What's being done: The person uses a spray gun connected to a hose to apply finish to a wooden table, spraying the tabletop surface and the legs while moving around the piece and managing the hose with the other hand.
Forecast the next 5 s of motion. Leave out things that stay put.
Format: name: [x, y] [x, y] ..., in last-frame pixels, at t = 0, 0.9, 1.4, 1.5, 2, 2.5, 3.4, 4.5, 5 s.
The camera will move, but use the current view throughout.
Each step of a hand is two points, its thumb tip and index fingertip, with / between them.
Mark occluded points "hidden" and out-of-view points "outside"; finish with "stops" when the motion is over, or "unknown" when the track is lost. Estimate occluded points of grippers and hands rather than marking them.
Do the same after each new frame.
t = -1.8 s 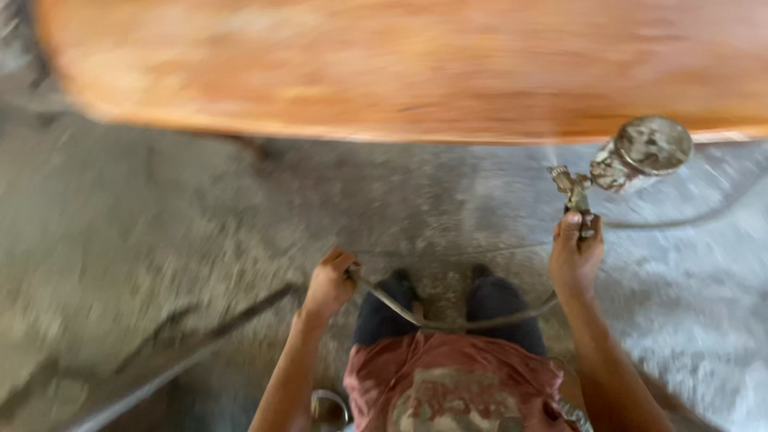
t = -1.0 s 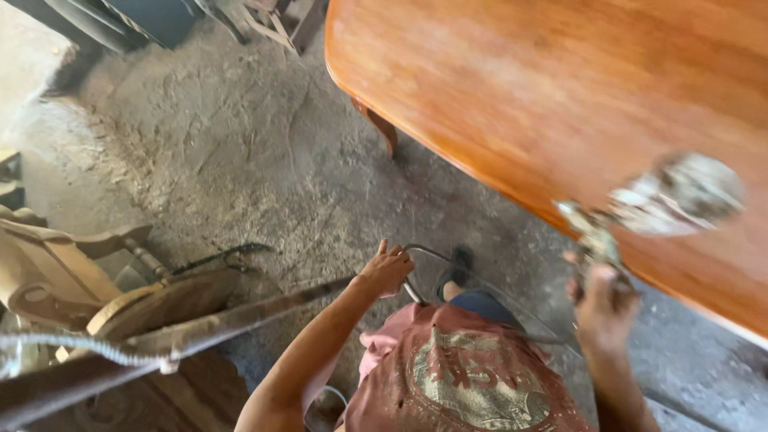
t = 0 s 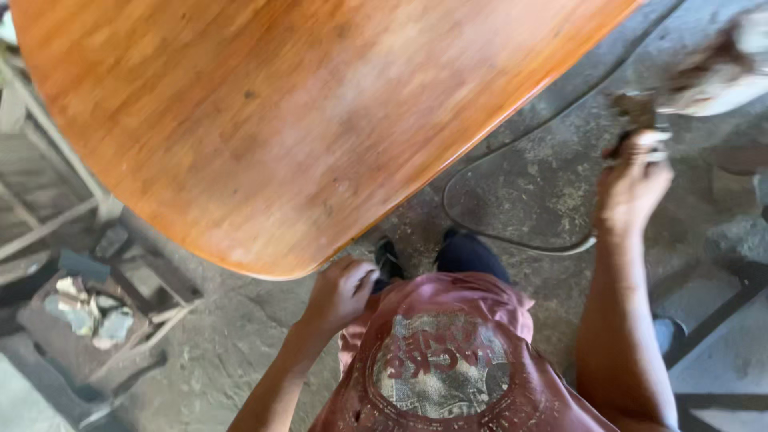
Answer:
metal spray gun with paint cup: [662, 106] [322, 332] [358, 346] [376, 367] [318, 342] [348, 313] [243, 308] [610, 132] outside
gray air hose: [516, 244] [383, 358] [397, 295] [379, 309] [377, 348] [413, 254] [341, 321] [513, 240] [611, 176]
left hand: [375, 272]/[373, 268] [248, 379]/[245, 375] [224, 394]/[223, 389] [222, 394]/[222, 389] [223, 389]/[222, 386] [286, 366]/[288, 365] [319, 397]/[321, 379] [470, 204]/[470, 202] [532, 162]/[529, 160]
right hand: [652, 132]/[619, 151] [313, 376]/[330, 356] [334, 384]/[355, 370] [344, 400]/[366, 380] [318, 379]/[338, 361] [334, 358]/[361, 339] [246, 366]/[267, 331] [604, 175]/[598, 171] outside

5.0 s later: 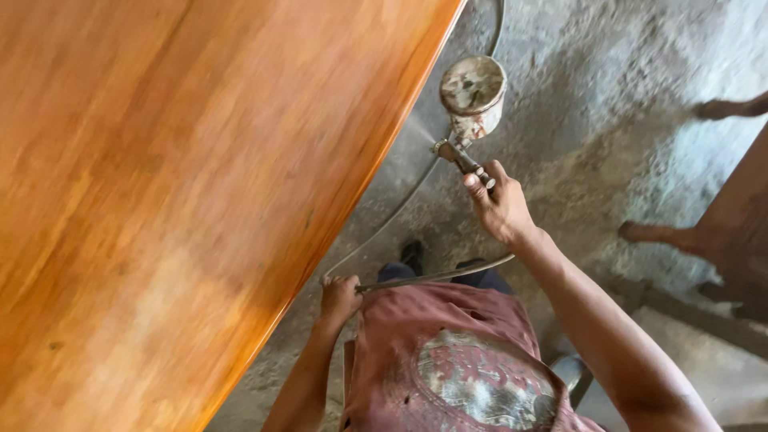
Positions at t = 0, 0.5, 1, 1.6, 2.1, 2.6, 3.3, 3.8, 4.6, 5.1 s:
metal spray gun with paint cup: [462, 139] outside outside outside [472, 98] [478, 132] [701, 155] outside outside outside
gray air hose: [434, 277] [503, 167] [567, 38] [565, 78] [499, 254] [454, 260] [492, 272] [564, 223] [566, 204] [587, 185]
left hand: [362, 284]/[359, 282] [398, 224]/[391, 224] [467, 151]/[457, 151] [445, 174]/[437, 178] [416, 283]/[409, 280] [450, 265]/[433, 265] [439, 229]/[430, 225] [497, 160]/[483, 158] [502, 132]/[487, 138] [506, 144]/[489, 149]
right hand: [464, 179]/[483, 182] outside/[558, 0] outside outside [514, 130]/[509, 111] [517, 175]/[512, 150] [696, 196]/[690, 189] outside outside outside

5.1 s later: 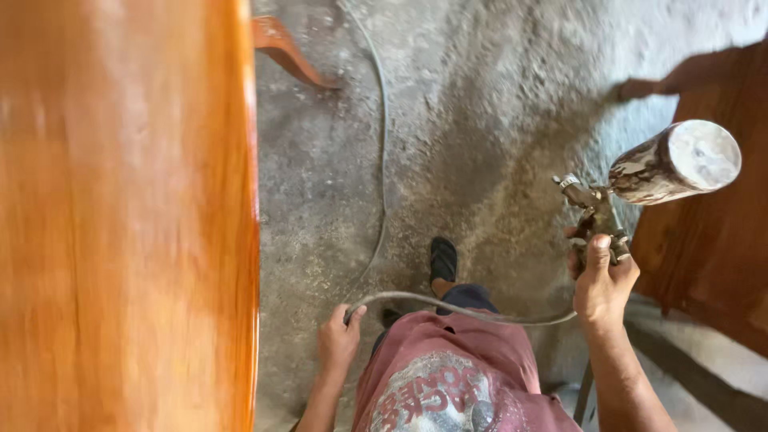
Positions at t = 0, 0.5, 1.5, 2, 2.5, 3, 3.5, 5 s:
metal spray gun with paint cup: [612, 194] [424, 251] [236, 358] outside outside outside [211, 318] [185, 332]
gray air hose: [456, 308] [427, 352] outside outside outside outside [357, 368] outside
left hand: [361, 308]/[352, 311] [347, 384]/[341, 380] outside outside outside outside [325, 417]/[319, 415] outside
right hand: [601, 235]/[580, 235] [425, 303]/[422, 291] [256, 370]/[285, 368] outside outside outside [228, 338]/[254, 326] [200, 340]/[225, 338]

